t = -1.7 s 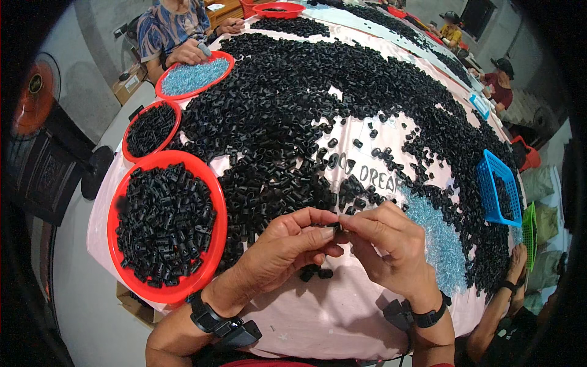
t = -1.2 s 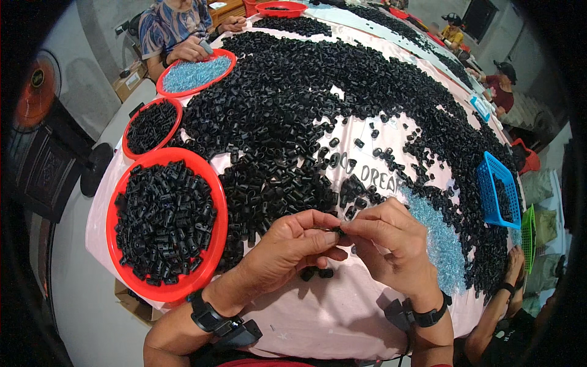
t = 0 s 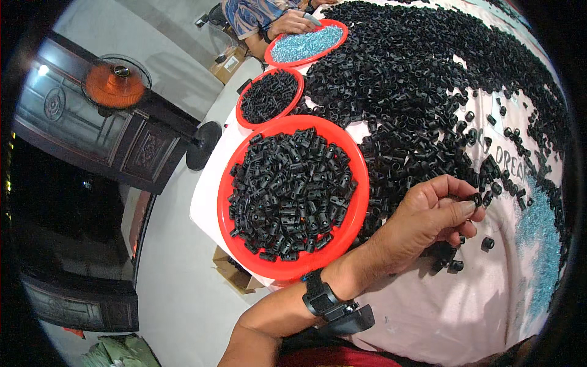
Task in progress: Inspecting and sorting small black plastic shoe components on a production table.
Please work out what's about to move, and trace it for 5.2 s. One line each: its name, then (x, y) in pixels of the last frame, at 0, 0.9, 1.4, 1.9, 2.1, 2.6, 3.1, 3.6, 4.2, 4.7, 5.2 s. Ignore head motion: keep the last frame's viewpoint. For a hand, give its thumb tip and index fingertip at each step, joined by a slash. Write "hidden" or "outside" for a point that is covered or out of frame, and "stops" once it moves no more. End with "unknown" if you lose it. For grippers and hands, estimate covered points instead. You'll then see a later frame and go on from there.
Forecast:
small black plastic shoe component: (475, 200) (476, 201) (473, 201) (469, 194) (466, 197) (468, 205) (467, 203) (469, 210) (474, 216) (474, 217) (472, 221)
left hand: (473, 201)/(473, 193) (471, 203)/(472, 198) (469, 202)/(470, 196) (463, 195)/(469, 184) (456, 196)/(464, 186) (463, 205)/(470, 196) (462, 206)/(469, 195) (466, 212)/(472, 203) (471, 218)/(478, 210) (470, 223)/(472, 213) (470, 226)/(473, 216)
right hand: (479, 340)/(486, 317) (485, 305)/(493, 284) (485, 285)/(493, 268) (518, 269)/(526, 259) (531, 251)/(537, 243) (505, 213)/(499, 194) (500, 207)/(490, 184) (490, 202)/(486, 183) (490, 222)/(486, 207) (486, 222)/(483, 207) (489, 227)/(485, 212)

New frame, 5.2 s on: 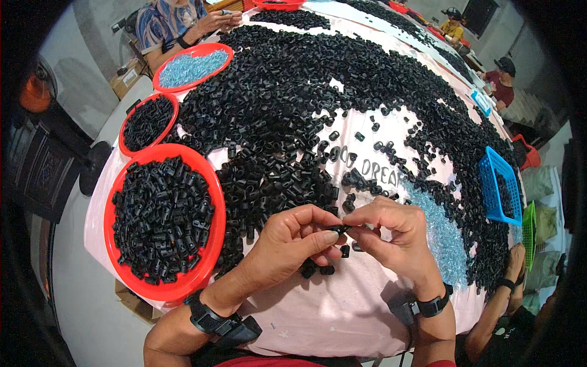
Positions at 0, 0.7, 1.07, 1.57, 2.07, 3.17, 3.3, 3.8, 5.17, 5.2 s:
left hand: (334, 234)/(339, 225) (335, 239)/(335, 234) (333, 239)/(335, 235) (333, 225)/(339, 221) (340, 225)/(354, 229) (340, 234)/(356, 248) (338, 232)/(355, 247) (339, 229)/(356, 245) (336, 232)/(340, 209) (336, 232)/(340, 210)
right hand: (357, 233)/(347, 220) (354, 243)/(350, 233) (350, 246)/(346, 234) (344, 237)/(344, 214) (336, 244)/(339, 208) (341, 245)/(343, 217) (338, 244)/(342, 215) (338, 245)/(343, 217) (358, 231)/(348, 213) (357, 231)/(347, 213)

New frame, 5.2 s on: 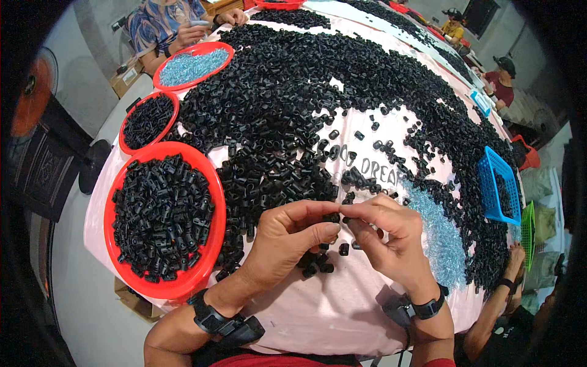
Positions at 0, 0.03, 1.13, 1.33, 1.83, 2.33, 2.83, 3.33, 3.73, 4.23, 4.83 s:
small black plastic shoe component: (332, 217) (332, 218) (337, 218) (336, 222) (337, 227) (336, 222) (338, 218) (344, 221) (345, 223) (345, 234) (358, 215)
left hand: (335, 227)/(339, 205) (336, 227)/(340, 206) (333, 225)/(339, 210) (335, 229)/(340, 215) (334, 232)/(339, 220) (334, 226)/(340, 216) (334, 222)/(339, 216) (341, 224)/(351, 224) (341, 225)/(354, 234) (340, 226)/(353, 242) (324, 209)/(341, 213)
right hand: (357, 227)/(347, 208) (356, 227)/(346, 209) (352, 225)/(351, 214) (352, 228)/(350, 218) (352, 233)/(351, 223) (352, 227)/(350, 217) (346, 233)/(344, 209) (338, 242)/(337, 206) (340, 237)/(341, 208) (337, 241)/(339, 216) (343, 227)/(353, 196)

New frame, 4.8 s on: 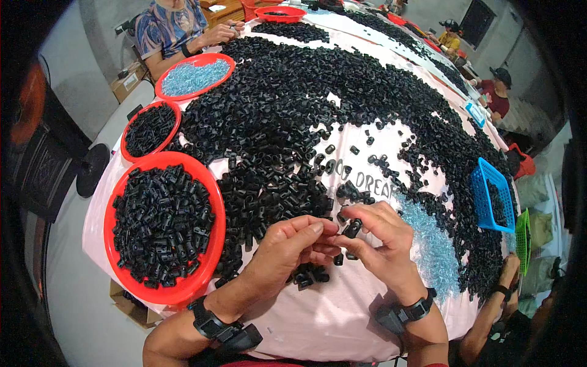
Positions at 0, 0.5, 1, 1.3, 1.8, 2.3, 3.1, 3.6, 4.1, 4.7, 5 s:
small black plastic shoe component: (352, 228) (348, 237) (345, 233) (351, 234) (320, 228) hidden hidden hidden hidden hidden hidden
left hand: (319, 223)/(335, 227) (341, 238)/(352, 243) (334, 229)/(346, 231) (321, 223)/(334, 219) (308, 233)/(315, 232) (159, 199)/(154, 182) (307, 231)/(314, 213) (317, 239)/(322, 229) (304, 238)/(307, 231) (296, 259)/(305, 249) (304, 241)/(314, 228)
right hand: (337, 240)/(348, 211) (334, 251)/(341, 219) (336, 247)/(344, 217) (340, 246)/(348, 218) (328, 260)/(333, 231) (340, 242)/(334, 224) (356, 231)/(352, 224) (365, 227)/(361, 220) (383, 230)/(380, 225) (355, 265)/(358, 254) (454, 328)/(462, 323)

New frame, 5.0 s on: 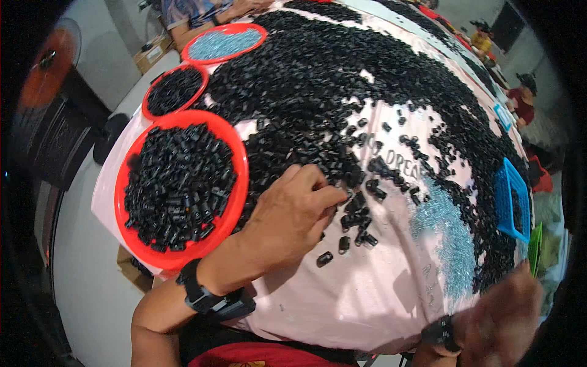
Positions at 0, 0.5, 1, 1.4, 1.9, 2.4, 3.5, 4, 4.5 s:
left hand: (322, 212)/(334, 199) (338, 220)/(352, 201) (319, 231)/(330, 216) (324, 238)/(344, 216) (311, 231)/(319, 220) (343, 218)/(349, 204) (378, 209)/(362, 220) (384, 214)/(373, 214) (354, 188)/(338, 216)
right hand: (475, 316)/(480, 314) (444, 288)/(453, 287) (436, 252)/(439, 246) (421, 205)/(419, 199) (404, 205)/(403, 198) (394, 206)/(393, 202) (386, 219)/(386, 213) (388, 218)/(395, 208) (401, 213)/(401, 201)

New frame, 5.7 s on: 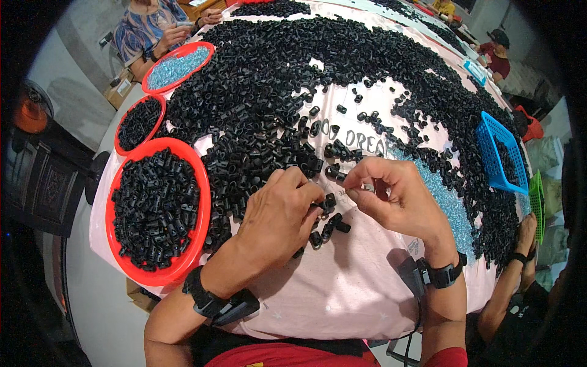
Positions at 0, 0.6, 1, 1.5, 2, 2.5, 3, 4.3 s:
small black plastic shoe component: hidden hidden (327, 203) (306, 181) (321, 193) (323, 197) (327, 198) (324, 205)
left hand: (319, 213)/(320, 194) (318, 194)/(317, 189) (319, 203)/(332, 194) (302, 188)/(315, 178) (316, 196)/(323, 186) (318, 198)/(325, 189) (317, 202)/(323, 193) (319, 212)/(322, 205)
right hand: (359, 197)/(352, 187) (353, 197)/(349, 187) (343, 204)/(336, 192) (345, 209)/(329, 190) (332, 222)/(325, 213) (337, 196)/(327, 186) (336, 198)/(328, 185) (340, 207)/(332, 197)

